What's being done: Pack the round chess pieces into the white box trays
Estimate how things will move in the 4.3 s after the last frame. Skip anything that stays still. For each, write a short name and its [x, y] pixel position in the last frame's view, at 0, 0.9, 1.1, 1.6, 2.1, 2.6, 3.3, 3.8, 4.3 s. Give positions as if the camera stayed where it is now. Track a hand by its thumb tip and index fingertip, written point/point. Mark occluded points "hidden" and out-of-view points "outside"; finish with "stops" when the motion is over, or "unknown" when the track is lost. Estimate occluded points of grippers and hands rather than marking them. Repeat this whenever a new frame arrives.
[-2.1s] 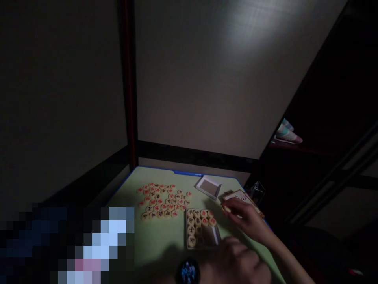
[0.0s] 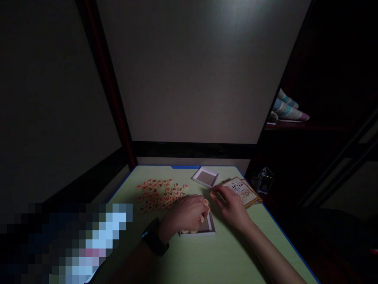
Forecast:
round wooden chess piece: [213, 194] [210, 197] [209, 198] [208, 204] [200, 217] [199, 220] [199, 218] [198, 219] hidden
left hand: [197, 220]/[204, 220] [200, 220]/[201, 215] [200, 220]/[204, 216] [194, 210]/[194, 207] [181, 193]/[179, 197] [183, 194]/[183, 198] [184, 194]/[185, 198] [191, 198]/[191, 200] [207, 223]/[204, 219]
right hand: [215, 196]/[212, 193] [213, 200]/[207, 197] [212, 200]/[208, 198] [207, 209]/[207, 206] [201, 225]/[203, 219] [208, 223]/[199, 217] [206, 222]/[199, 220] [206, 224]/[200, 220] [203, 185]/[202, 185]

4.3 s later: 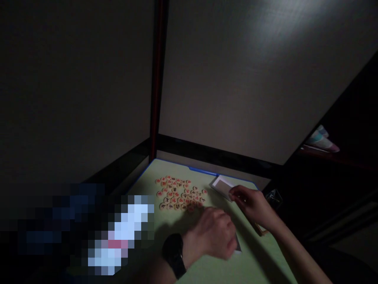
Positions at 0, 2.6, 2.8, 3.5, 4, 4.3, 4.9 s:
round wooden chess piece: hidden [181, 185] [179, 184] [220, 195] [220, 199] [224, 199] [228, 229]
right hand: [230, 196]/[227, 196] [185, 193]/[183, 193] [185, 189]/[182, 189] [221, 199]/[217, 191] [222, 204]/[218, 197] [227, 206]/[222, 198] [228, 230]/[223, 229]

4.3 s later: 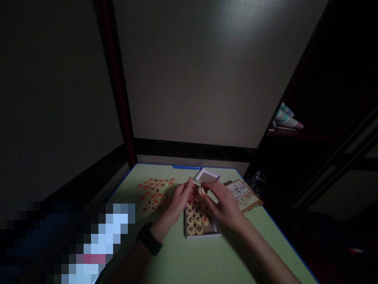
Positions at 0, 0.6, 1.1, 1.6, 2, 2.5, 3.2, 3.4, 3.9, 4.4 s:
round wooden chess piece: [201, 191] [211, 217] [211, 220] stops
left hand: [194, 180]/[197, 189] [188, 185]/[191, 185] [189, 187]/[192, 188] [190, 186]/[191, 193] [190, 191]/[189, 198] [150, 196]/[152, 197] [153, 191]/[157, 191] [153, 195]/[157, 195] [155, 196]/[160, 197] [210, 193]/[207, 190]
right hand: [204, 197]/[200, 190] [211, 218]/[208, 219] [213, 221]/[205, 216] [214, 208]/[209, 207] [214, 198]/[210, 195] [214, 197]/[209, 195] [214, 197]/[209, 195] [214, 197]/[209, 195] [214, 197]/[209, 196] [209, 201]/[208, 188]

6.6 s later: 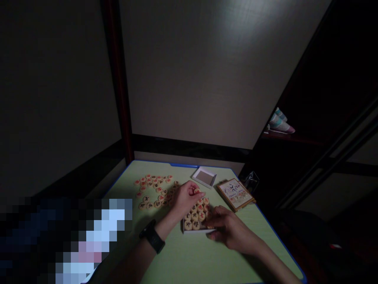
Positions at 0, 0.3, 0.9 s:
round wooden chess piece: [196, 192] [200, 193] [210, 208]
right hand: [210, 238]/[202, 229] [211, 225]/[207, 218] [209, 212]/[206, 206]

